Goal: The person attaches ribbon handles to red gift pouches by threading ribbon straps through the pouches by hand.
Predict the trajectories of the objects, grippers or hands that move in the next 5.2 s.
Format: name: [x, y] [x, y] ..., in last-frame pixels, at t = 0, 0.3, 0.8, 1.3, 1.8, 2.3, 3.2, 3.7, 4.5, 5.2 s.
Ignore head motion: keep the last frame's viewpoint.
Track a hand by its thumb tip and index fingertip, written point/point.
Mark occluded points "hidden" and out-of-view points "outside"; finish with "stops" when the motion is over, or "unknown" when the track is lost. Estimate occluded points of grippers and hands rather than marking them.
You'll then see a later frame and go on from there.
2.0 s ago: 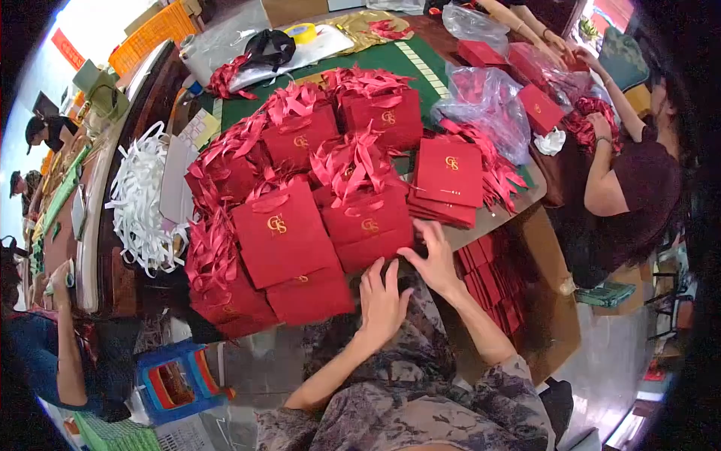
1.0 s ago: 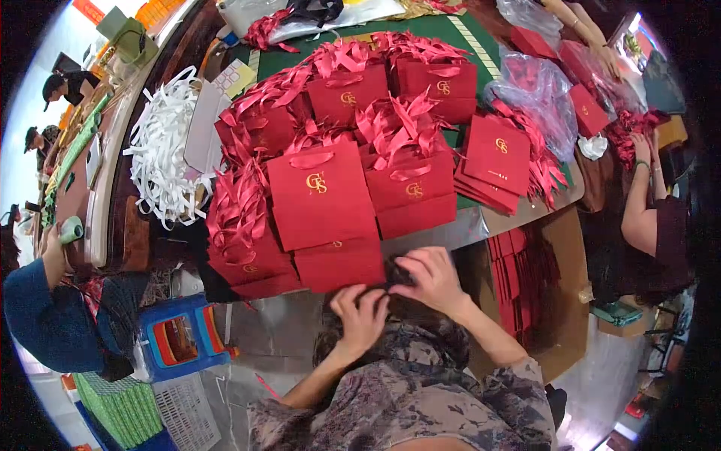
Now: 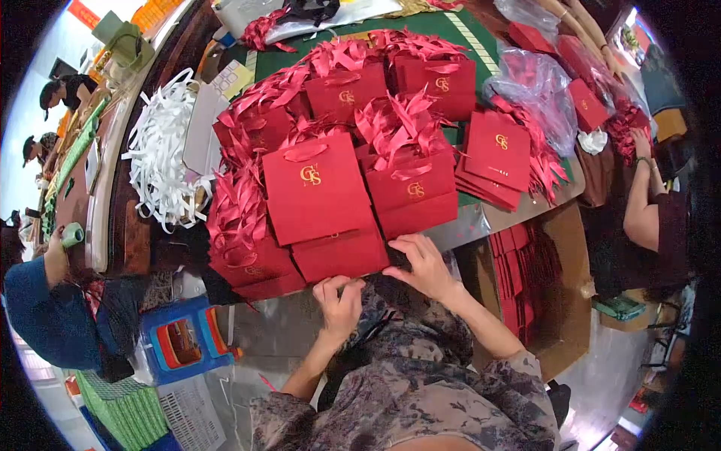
red gift pouch with gold logo: [498, 150] [498, 150] [495, 150] [521, 167] [472, 254] [469, 265] [476, 266] [474, 262] [487, 255] [488, 241]
red satin ribbon strap: hidden hidden hidden hidden hidden [539, 189] [569, 208] [611, 313] [532, 228] [531, 223]
left hand: [355, 286]/[358, 284] [365, 284]/[370, 284] [439, 274]/[450, 269] [445, 241]/[450, 229] [453, 238]/[445, 216] [447, 249]/[442, 233] [456, 247]/[454, 233] [457, 244]/[454, 230] [466, 249]/[472, 224] [471, 239]/[472, 229]
right hand: [387, 271]/[395, 242] [429, 238]/[438, 226] [508, 182]/[525, 175] [539, 202]/[542, 203] [504, 255]/[505, 251] [532, 198]/[536, 196] [595, 222]/[591, 217] [618, 324]/[609, 310] [502, 231]/[503, 229] [505, 233]/[507, 226]

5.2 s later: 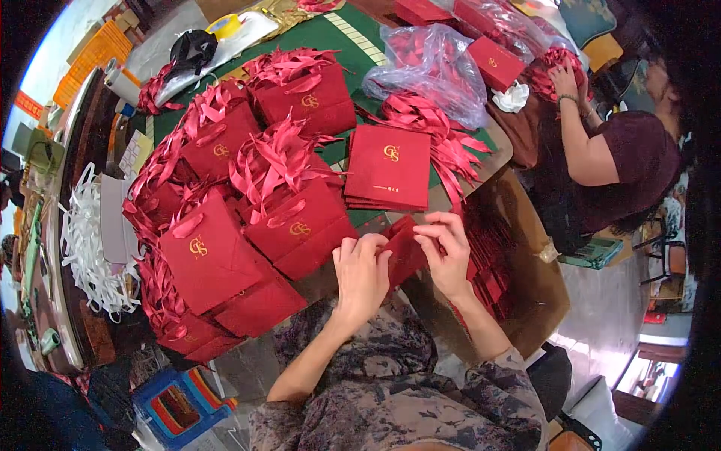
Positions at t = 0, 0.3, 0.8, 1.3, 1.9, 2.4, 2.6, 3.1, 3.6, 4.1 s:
red gift pouch with gold logo: [400, 253] [398, 253] [399, 262] [396, 252] [391, 254] [393, 259] [398, 261] [383, 285] [412, 289] [393, 282]
red satin ribbon strap: [448, 216] [448, 222] [447, 225] [405, 249] [396, 248] [394, 253] [395, 254] [404, 274] [407, 283] [400, 275]
left hand: [386, 253]/[382, 242] [381, 249]/[383, 242] [383, 251]/[386, 236] [386, 259]/[393, 245] [377, 254]/[383, 244] [386, 261]/[386, 253] [391, 268]/[393, 262] [398, 281]/[403, 275] [407, 294]/[401, 291] [386, 265]/[376, 267]
right hand: [420, 236]/[420, 229] [413, 243]/[413, 236] [408, 248]/[412, 242] [405, 248]/[415, 243] [402, 255]/[404, 244] [405, 257]/[406, 247] [407, 256]/[404, 249] [414, 274]/[409, 267] [407, 263]/[409, 259] [425, 295]/[431, 274]

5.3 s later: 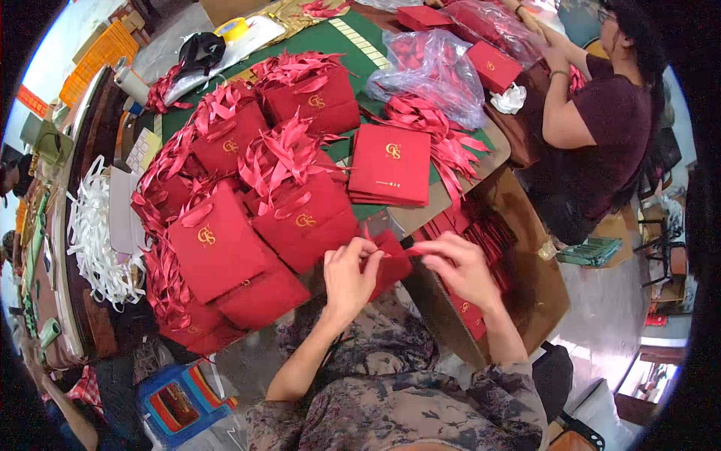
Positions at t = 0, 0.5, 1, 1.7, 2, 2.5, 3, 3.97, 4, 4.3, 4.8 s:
red gift pouch with gold logo: [384, 264] [385, 256] [377, 259] [376, 259] [379, 258] [380, 261] [380, 262] [389, 247] [389, 247] [381, 253] [392, 261]
red satin ribbon strap: [399, 254] [378, 238] [393, 230] [383, 223] [390, 232] [393, 233] [394, 234] [390, 225] [390, 224] [387, 222] [405, 273]
left hand: [378, 251]/[369, 252] [381, 263]/[377, 253] [368, 267]/[363, 258] [353, 252]/[354, 249] [348, 247]/[346, 245] [346, 247]/[348, 241] [350, 250]/[352, 243] [361, 258]/[362, 250] [360, 258]/[362, 250] [363, 264]/[362, 255] [376, 271]/[380, 263]
right hand: [430, 257]/[422, 246] [397, 247]/[396, 240] [406, 238]/[408, 233] [381, 256]/[378, 248] [379, 257]/[376, 250] [379, 260]/[378, 252] [375, 263]/[375, 256] [371, 260]/[378, 253] [371, 260]/[378, 252] [383, 257]/[384, 245] [386, 257]/[388, 254]

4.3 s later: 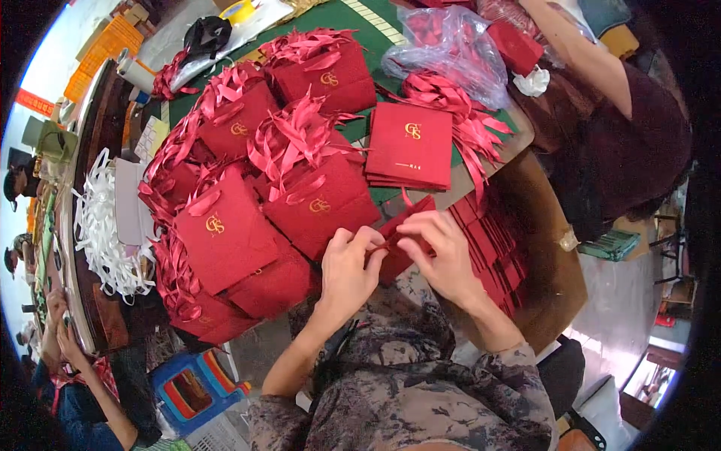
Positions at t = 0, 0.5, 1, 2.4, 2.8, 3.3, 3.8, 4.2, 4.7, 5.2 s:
red gift pouch with gold logo: [400, 239] [411, 248] [400, 260] [415, 254] [420, 251] [432, 271] [429, 287] [423, 288] [410, 281] [419, 298]
red satin ribbon strap: [407, 206] [425, 260] [418, 274] [420, 273] [421, 271] [444, 250] [450, 222] [442, 218] [427, 206] [403, 225]
left hand: [381, 250]/[379, 241] [394, 258]/[399, 250] [386, 251]/[389, 246] [408, 236]/[404, 231] [408, 236]/[405, 219] [422, 273]/[412, 236] [426, 296]/[422, 270] [419, 295]/[416, 272] [407, 283]/[397, 258] [411, 283]/[404, 248]
right hand: [402, 244]/[403, 231] [405, 243]/[406, 239] [394, 222]/[395, 223] [415, 222]/[409, 215] [421, 222]/[418, 220] [458, 214]/[453, 215] [460, 194]/[456, 193] [453, 188]/[451, 183] [395, 257]/[408, 242] [423, 256]/[423, 246]

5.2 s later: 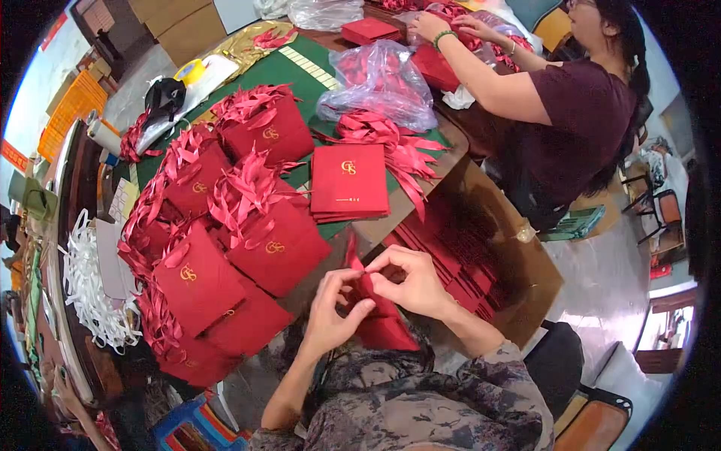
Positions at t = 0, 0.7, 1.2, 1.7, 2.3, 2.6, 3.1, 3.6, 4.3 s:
red gift pouch with gold logo: [380, 316] [364, 265] [366, 264] [367, 267] [367, 265] [369, 265] [369, 260] [373, 263] [376, 258]
red satin ribbon strap: [353, 253] [343, 240] [341, 236] [339, 231] [337, 222] [335, 221] [334, 220] [335, 220] [345, 219]
red satin ribbon strap: hidden [414, 197] [419, 210] [418, 199] [436, 148] [454, 125] [452, 143] [428, 184] [435, 180]
left hand: [370, 304]/[358, 274] [349, 266]/[348, 253] [347, 260]/[344, 250] [351, 255]/[344, 243] [352, 251]/[344, 236] [351, 250]/[344, 234] [351, 247]/[347, 230] [357, 250]/[347, 230] [362, 250]/[355, 230]
right hand: [375, 277]/[373, 269] [412, 224]/[417, 214] [435, 240]/[434, 235] [434, 235]/[431, 222] [497, 144]/[493, 127] [521, 108]/[517, 87] [477, 142]/[472, 130] [370, 219]/[363, 186] [385, 203]/[378, 172]

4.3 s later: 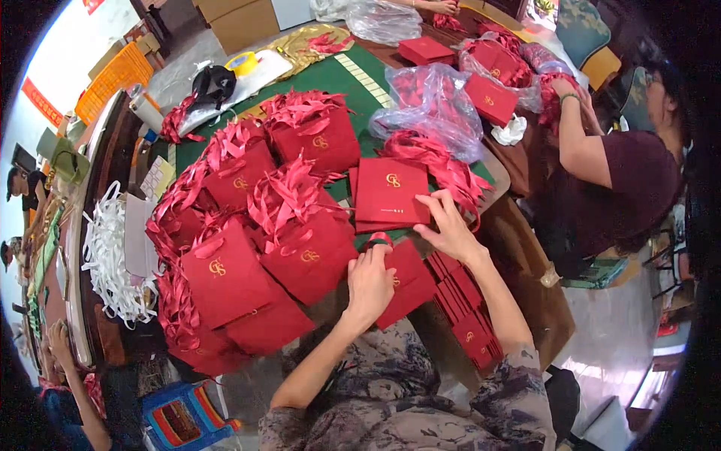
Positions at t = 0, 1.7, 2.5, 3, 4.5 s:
red satin ribbon strap: [380, 239] [378, 243] [381, 247] [381, 251] [385, 257]
red satin ribbon strap: [473, 214] [461, 240] [460, 235] [459, 232] [435, 247]
left hand: [391, 271]/[387, 252] [394, 270]/[391, 252] [393, 270]/[396, 259] [401, 273]/[401, 265] [404, 279]/[405, 272]
right hand: [420, 228]/[419, 197] [417, 266]/[418, 259] [407, 267]/[413, 259] [419, 265]/[422, 257] [443, 214]/[446, 212]

